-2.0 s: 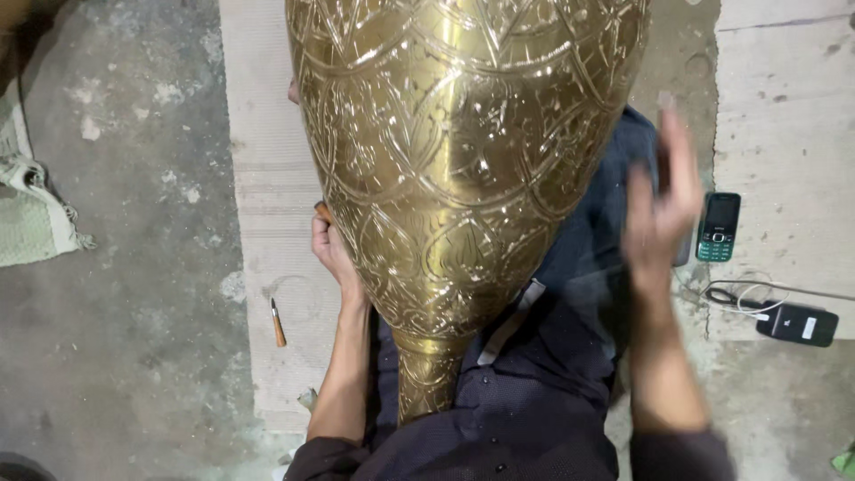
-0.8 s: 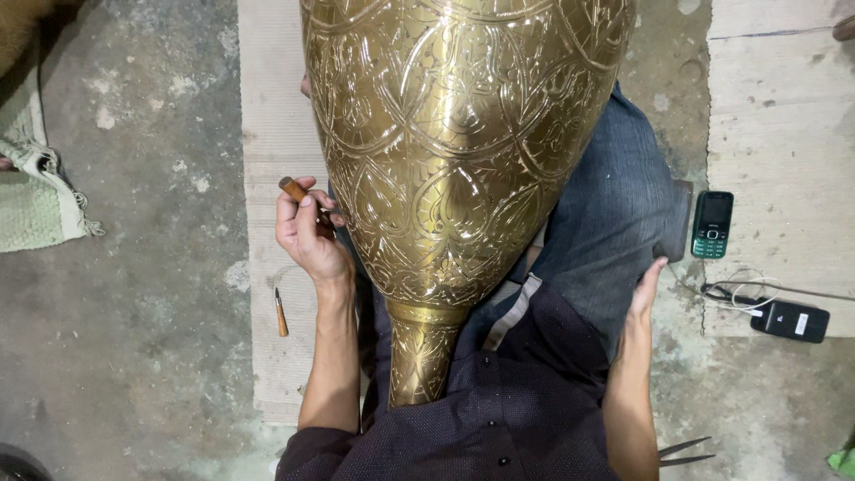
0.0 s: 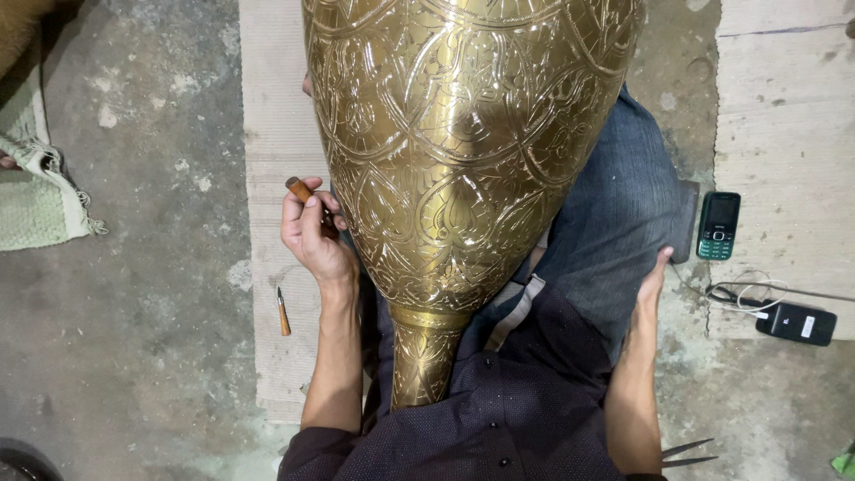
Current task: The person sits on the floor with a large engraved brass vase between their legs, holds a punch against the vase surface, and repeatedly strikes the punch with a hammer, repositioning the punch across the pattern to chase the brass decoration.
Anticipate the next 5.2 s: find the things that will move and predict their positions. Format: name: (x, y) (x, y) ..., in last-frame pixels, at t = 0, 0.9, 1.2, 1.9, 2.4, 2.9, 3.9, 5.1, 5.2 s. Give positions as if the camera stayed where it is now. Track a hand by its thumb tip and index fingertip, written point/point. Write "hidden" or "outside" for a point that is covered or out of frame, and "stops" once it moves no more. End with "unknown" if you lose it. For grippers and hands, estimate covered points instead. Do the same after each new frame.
orange-handled metal punch: (307, 196) (308, 195) (308, 195) (309, 196) (301, 195) (294, 200) (289, 192) (472, 115) (479, 110)
dark wooden bar mallet: hidden hidden hidden hidden hidden hidden (621, 370) (635, 256) (640, 251)
left hand: (307, 187)/(313, 171) (309, 187)/(316, 173) (309, 187)/(316, 173) (309, 186)/(316, 172) (302, 189)/(311, 174) (294, 196)/(301, 178) (297, 194)/(302, 182) (483, 144)/(489, 89) (491, 147)/(495, 92)
right hand: (694, 215)/(642, 208) (636, 190)/(616, 191) (635, 185)/(611, 194) (690, 206)/(636, 231) (624, 208)/(622, 206) (696, 202)/(654, 191) (644, 264)/(652, 257) (579, 318)/(588, 311) (578, 315)/(587, 314)

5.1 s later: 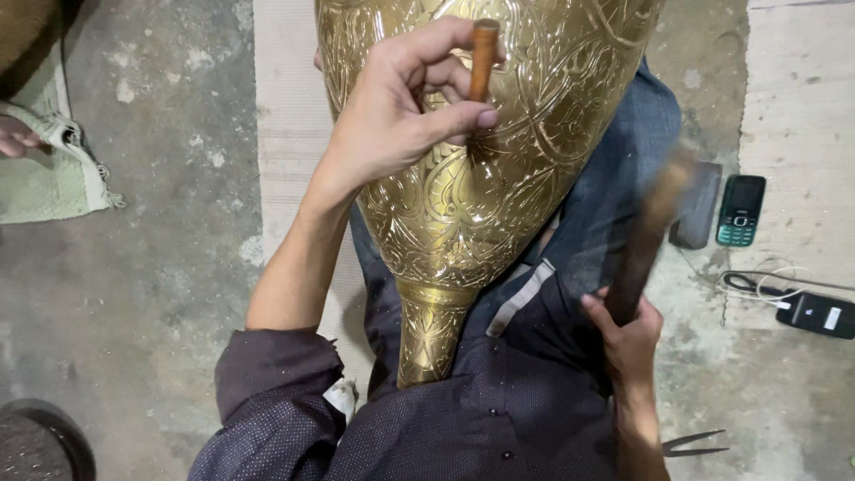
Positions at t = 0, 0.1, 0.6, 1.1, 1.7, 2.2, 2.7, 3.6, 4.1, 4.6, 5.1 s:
orange-handled metal punch: (481, 77) (488, 71) (509, 92) (518, 120) (527, 117) (521, 116) (523, 118) (520, 115) (510, 113) stops
dark wooden bar mallet: (649, 238) (655, 232) (624, 174) (642, 141) (636, 150) (641, 135) (751, 115) (743, 119) (651, 98) (612, 97) (694, 132)
left hand: (492, 108)/(500, 49) (500, 112)/(506, 53) (505, 129)/(530, 59) (504, 154)/(509, 124) (515, 152)/(551, 92) (507, 151)/(537, 98) (518, 142)/(551, 84) (513, 140)/(552, 85) (503, 141)/(532, 102) (502, 155)/(520, 125) (503, 152)/(522, 114)
right hand: (588, 300)/(598, 293) (588, 297)/(597, 297) (606, 242)/(635, 234) (687, 191)/(723, 182) (678, 200)/(698, 187) (659, 188)/(694, 169) (671, 192)/(703, 182) (698, 182)/(725, 170) (681, 164)/(704, 147) (687, 155)/(703, 131) (698, 154)/(685, 115)

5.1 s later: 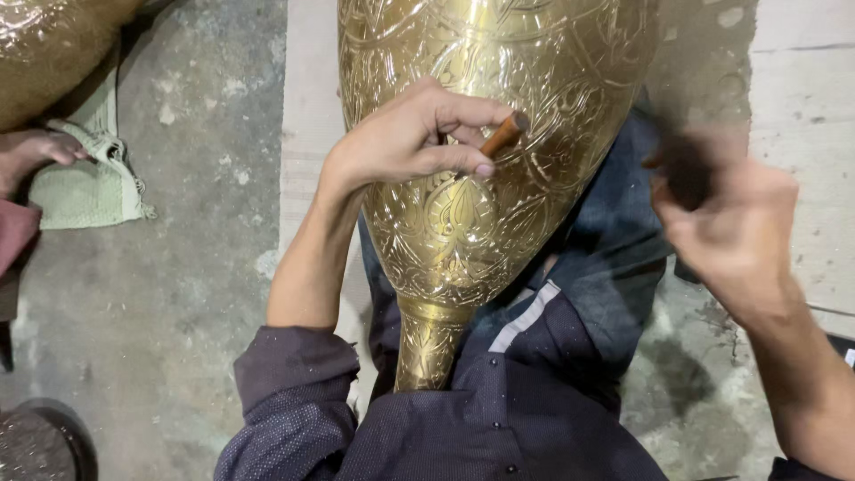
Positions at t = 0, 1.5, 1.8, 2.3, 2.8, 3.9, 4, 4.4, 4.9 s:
orange-handled metal punch: (498, 139) (491, 131) (496, 142) (491, 146) (497, 149) (490, 145) (490, 143) (480, 150) (475, 150)
dark wooden bar mallet: (684, 163) (696, 98) (691, 110) (610, 129) (603, 133) (619, 116) (734, 105) (566, 116) (585, 126)
left hand: (497, 174)/(516, 141) (488, 157)/(509, 106) (494, 165)/(522, 121) (492, 166)/(507, 135) (492, 173)/(503, 150) (487, 172)/(491, 141) (487, 171)/(513, 119) (477, 179)/(478, 152) (475, 178)/(484, 144)
right hand: (689, 184)/(675, 147) (649, 183)/(688, 147) (662, 180)/(704, 142) (670, 175)/(687, 135) (668, 167)/(685, 131) (661, 177)/(675, 132) (653, 168)/(662, 148) (657, 170)/(654, 115) (658, 163)/(649, 112)

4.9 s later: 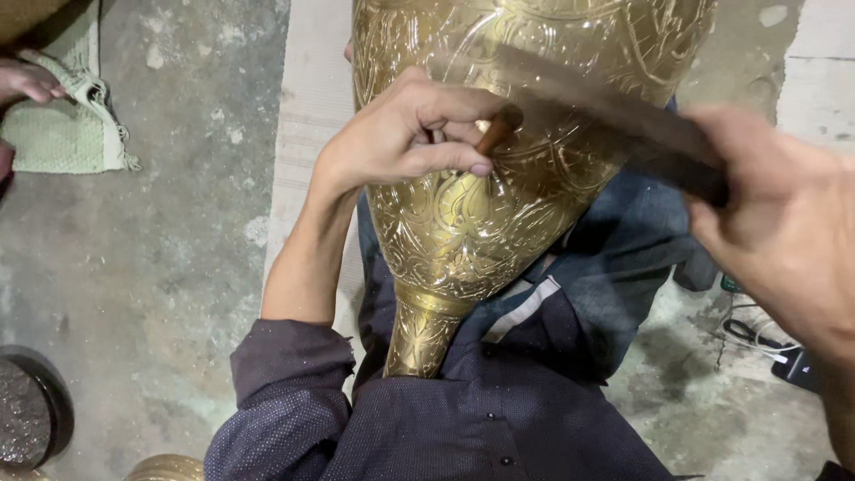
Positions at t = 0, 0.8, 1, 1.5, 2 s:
orange-handled metal punch: (494, 136) (483, 138) (481, 133) (475, 130) (445, 118)
dark wooden bar mallet: (617, 123) (744, 101) (779, 93) (718, 90) (824, 231)
left hand: (491, 168)/(505, 131) (477, 161)/(492, 127) (472, 154)/(497, 108) (474, 159)/(488, 111) (460, 141)/(456, 88)
right hand: (690, 172)/(690, 115) (702, 176)/(708, 132) (702, 148)/(708, 118) (733, 142)/(728, 122) (775, 145)/(792, 131)

